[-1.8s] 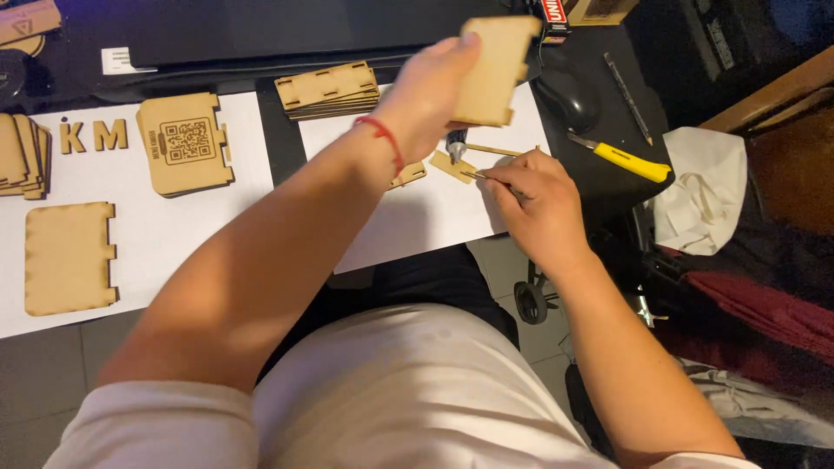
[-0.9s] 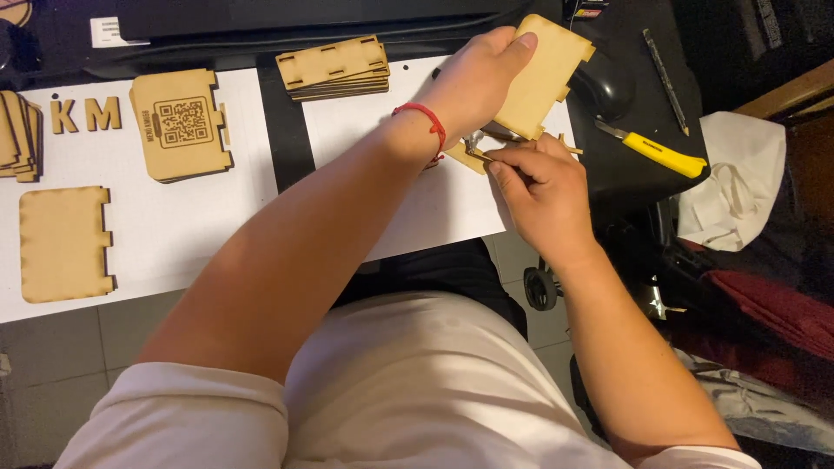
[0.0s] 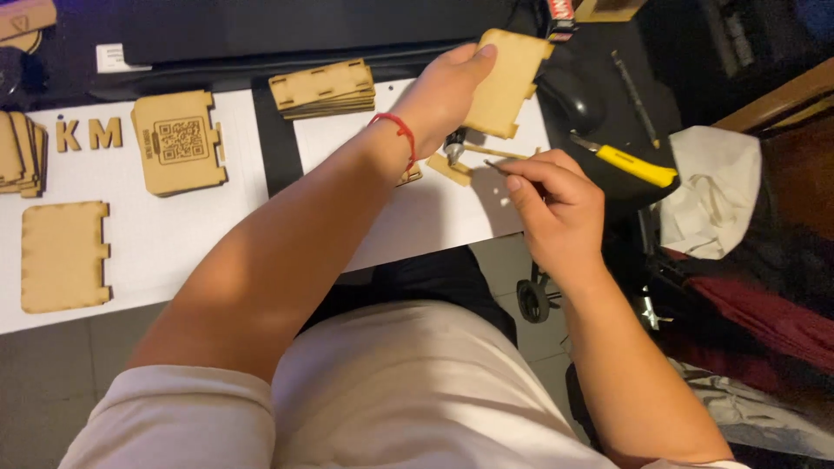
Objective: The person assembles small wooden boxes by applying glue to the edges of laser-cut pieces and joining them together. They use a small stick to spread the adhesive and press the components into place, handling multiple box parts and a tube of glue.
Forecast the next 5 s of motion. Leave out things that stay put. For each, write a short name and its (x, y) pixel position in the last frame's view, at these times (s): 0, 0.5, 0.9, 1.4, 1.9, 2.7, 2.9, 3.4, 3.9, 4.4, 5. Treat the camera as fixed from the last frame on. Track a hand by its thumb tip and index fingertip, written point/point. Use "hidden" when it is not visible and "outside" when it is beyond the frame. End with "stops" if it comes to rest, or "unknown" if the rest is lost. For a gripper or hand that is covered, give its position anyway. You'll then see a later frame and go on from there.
tabbed wooden panel with QR code: (503, 83) (500, 68) (536, 114) (548, 129) (556, 138) (574, 145) (584, 147) (596, 155) (588, 167) (591, 163) (574, 155)
short wooden glue stick: (502, 169) (613, 135) (575, 174) (590, 187) (573, 217) (571, 244) (571, 245) (588, 258) (606, 222) (602, 215) (571, 252)
left hand: (491, 47)/(498, 54) (494, 18)/(508, 26) (529, 45)/(562, 52) (539, 62)/(572, 69) (544, 79)/(579, 83) (573, 78)/(610, 91) (587, 77)/(622, 93) (587, 85)/(618, 106) (583, 102)/(615, 121) (563, 113)/(583, 167) (574, 100)/(572, 182)
right hand: (510, 175)/(503, 168) (626, 141)/(611, 133) (592, 187)/(578, 176) (613, 197)/(596, 186) (590, 225)/(572, 219) (592, 245)/(572, 242) (592, 250)/(570, 246) (615, 259)/(587, 255) (625, 228)/(602, 225) (593, 221)/(583, 224) (573, 256)/(555, 260)

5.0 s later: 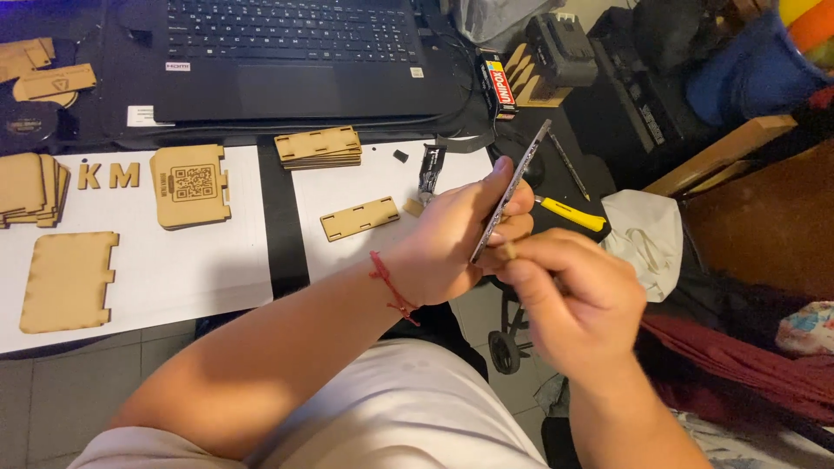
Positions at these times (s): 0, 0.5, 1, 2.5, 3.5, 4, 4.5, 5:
tabbed wooden panel with QR code: (509, 191) (482, 155) (482, 156) (498, 164) (501, 193) (476, 224) (473, 214) (428, 170)
short wooden glue stick: (508, 251) (531, 241) (517, 227) (548, 192) (618, 151) (582, 191) (527, 202) (570, 221)
left hand: (507, 155)/(510, 211) (458, 123)/(489, 152) (451, 123)/(483, 146) (471, 124)/(434, 171) (473, 146)/(435, 189) (496, 174)/(491, 244) (503, 207)/(485, 241) (405, 129)/(429, 148)
right hand: (510, 254)/(499, 258) (537, 252)/(534, 251) (525, 227)/(525, 233) (571, 193)/(566, 200) (633, 154)/(626, 170) (576, 201)/(588, 198) (541, 208)/(533, 206) (568, 223)/(567, 226)

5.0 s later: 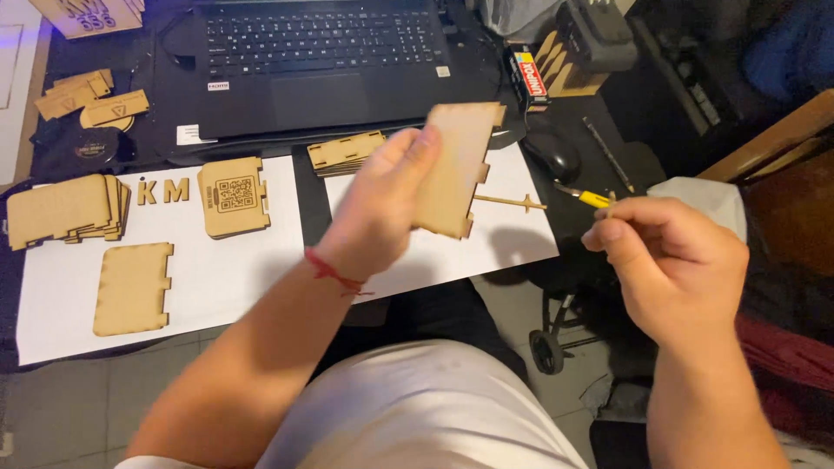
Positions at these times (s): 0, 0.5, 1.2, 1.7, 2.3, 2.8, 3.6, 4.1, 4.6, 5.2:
tabbed wooden panel with QR code: (455, 169) (396, 170) (384, 186) (397, 195) (391, 190) (382, 190) (387, 199) stops
short wooden glue stick: (609, 215) (569, 217) (476, 167) (441, 149) (432, 156) (453, 151) (422, 178) (420, 180) (420, 187) (425, 188)
left hand: (429, 130)/(455, 147) (386, 163)/(389, 152) (386, 186)/(382, 167) (402, 185)/(395, 174) (364, 189)/(369, 192) (358, 192)/(352, 200) (368, 202)/(369, 207) (367, 201)/(362, 213) (368, 206)/(359, 212) (368, 208)/(360, 209)
right hand: (606, 217)/(606, 221) (565, 227)/(567, 230) (483, 178)/(467, 166) (429, 166)/(432, 170) (426, 176)/(424, 173) (466, 155)/(453, 155) (422, 183)/(423, 177) (420, 184)/(421, 179) stops

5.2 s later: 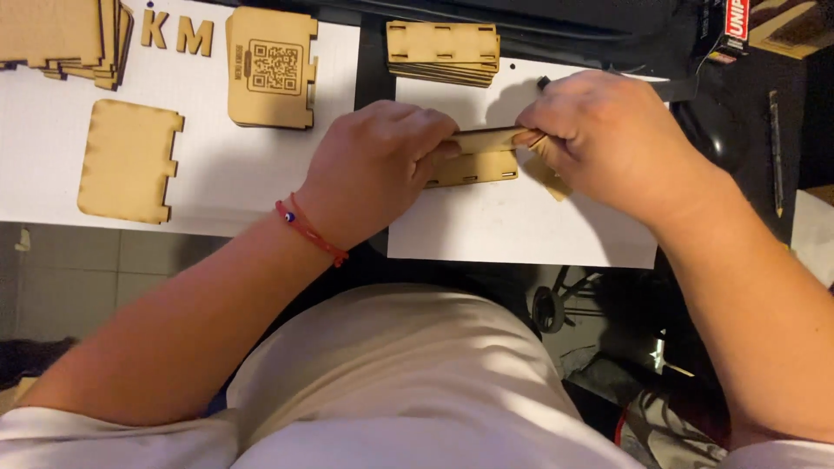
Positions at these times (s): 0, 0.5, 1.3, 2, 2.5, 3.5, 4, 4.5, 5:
tabbed wooden panel with QR code: (478, 139) (475, 137) (481, 132) (495, 151) (563, 256) (422, 236) (455, 262) (407, 234) (379, 233)
slotted wooden base strip: (472, 168) (472, 168) (471, 169) (483, 167) (520, 246) hidden hidden hidden hidden
short wooden glue stick: (536, 141) (528, 132) (561, 186) (575, 192) (575, 195) (575, 203) stops
long wooden stick with cross-shaped end: (600, 171) (600, 171) (600, 171) (600, 171) (600, 171) (600, 171) (600, 171) (607, 174) (646, 180)
left hand: (449, 145)/(438, 144) (442, 145)/(421, 153) (453, 131)/(459, 121) (450, 118)/(454, 100) (550, 221)/(578, 211) (400, 355)/(455, 134) (436, 355)/(471, 153) (373, 226)/(435, 173) (345, 219)/(409, 175)
right hand: (530, 136)/(526, 130) (541, 135)/(524, 127) (589, 195)/(579, 189) (600, 208)/(611, 170) (608, 334)/(545, 212) (400, 353)/(478, 171) (393, 391)/(500, 216) (628, 197)/(624, 174) (679, 200)/(668, 198)

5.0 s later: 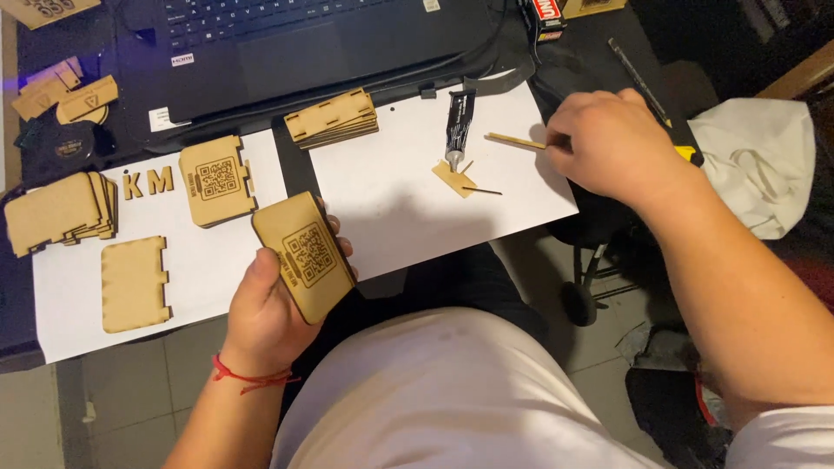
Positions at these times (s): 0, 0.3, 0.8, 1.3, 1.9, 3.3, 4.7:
tabbed wooden panel with QR code: (305, 257) (320, 258) (375, 260) (378, 257) (366, 252) (354, 250) (364, 248)
slotted wooden base strip: hidden hidden (398, 248) (385, 256) (348, 237) (337, 251) (349, 263)
long wooden stick with cross-shaped end: (537, 145) (549, 128) (523, 167) (537, 148) (396, 116) (394, 119) (391, 246)
left hand: (265, 251)/(319, 209) (283, 249)/(336, 203) (332, 244)/(394, 180) (343, 253)/(393, 174) (340, 251)/(390, 179) (322, 234)/(383, 184) (329, 226)/(405, 192)
right hand: (558, 148)/(555, 151) (551, 165)/(539, 165) (508, 199)/(498, 182) (493, 178)/(508, 177) (398, 144)/(427, 167) (402, 134)/(432, 157) (422, 186)/(423, 190)

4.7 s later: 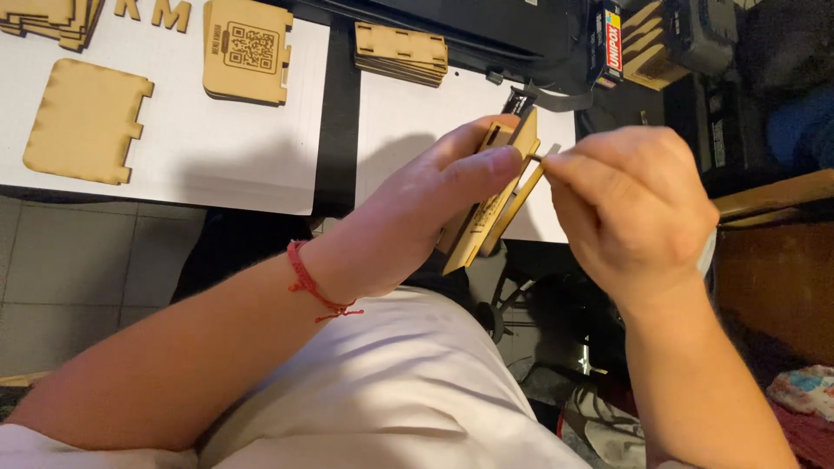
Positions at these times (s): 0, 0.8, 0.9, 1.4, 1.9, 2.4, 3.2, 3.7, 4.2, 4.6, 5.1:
tabbed wooden panel with QR code: (495, 193) (492, 176) (492, 178) (507, 165) (461, 160) (473, 166) (525, 212) (588, 234) (592, 249) (581, 249) (513, 250)
slotted wooden base strip: (469, 202) (474, 186) (474, 185) (483, 168) (476, 179) (483, 178) (517, 157) (583, 164) (582, 179) (570, 182) (496, 181)
long wooden stick with cross-shaped end: (516, 202) (507, 196) (493, 231) (501, 207) (609, 197) (632, 181) (584, 125) stops
left hand: (515, 153)/(541, 155) (512, 127)/(516, 155) (512, 130)/(521, 147) (519, 141)/(518, 119) (443, 141)/(478, 137) (473, 233)/(469, 95) (487, 283)/(508, 102) (514, 301)/(504, 76) (515, 315)/(534, 100) (501, 318)/(527, 124) (490, 229)/(512, 125)
right hand: (553, 157)/(551, 161) (519, 200)/(521, 208) (498, 237)/(499, 234) (514, 233)/(517, 243) (562, 235)/(574, 237) (589, 219)/(604, 222) (567, 327)/(566, 127) (624, 325)/(652, 151) (638, 346)/(655, 162) (637, 347)/(634, 165) (489, 318)/(524, 154)

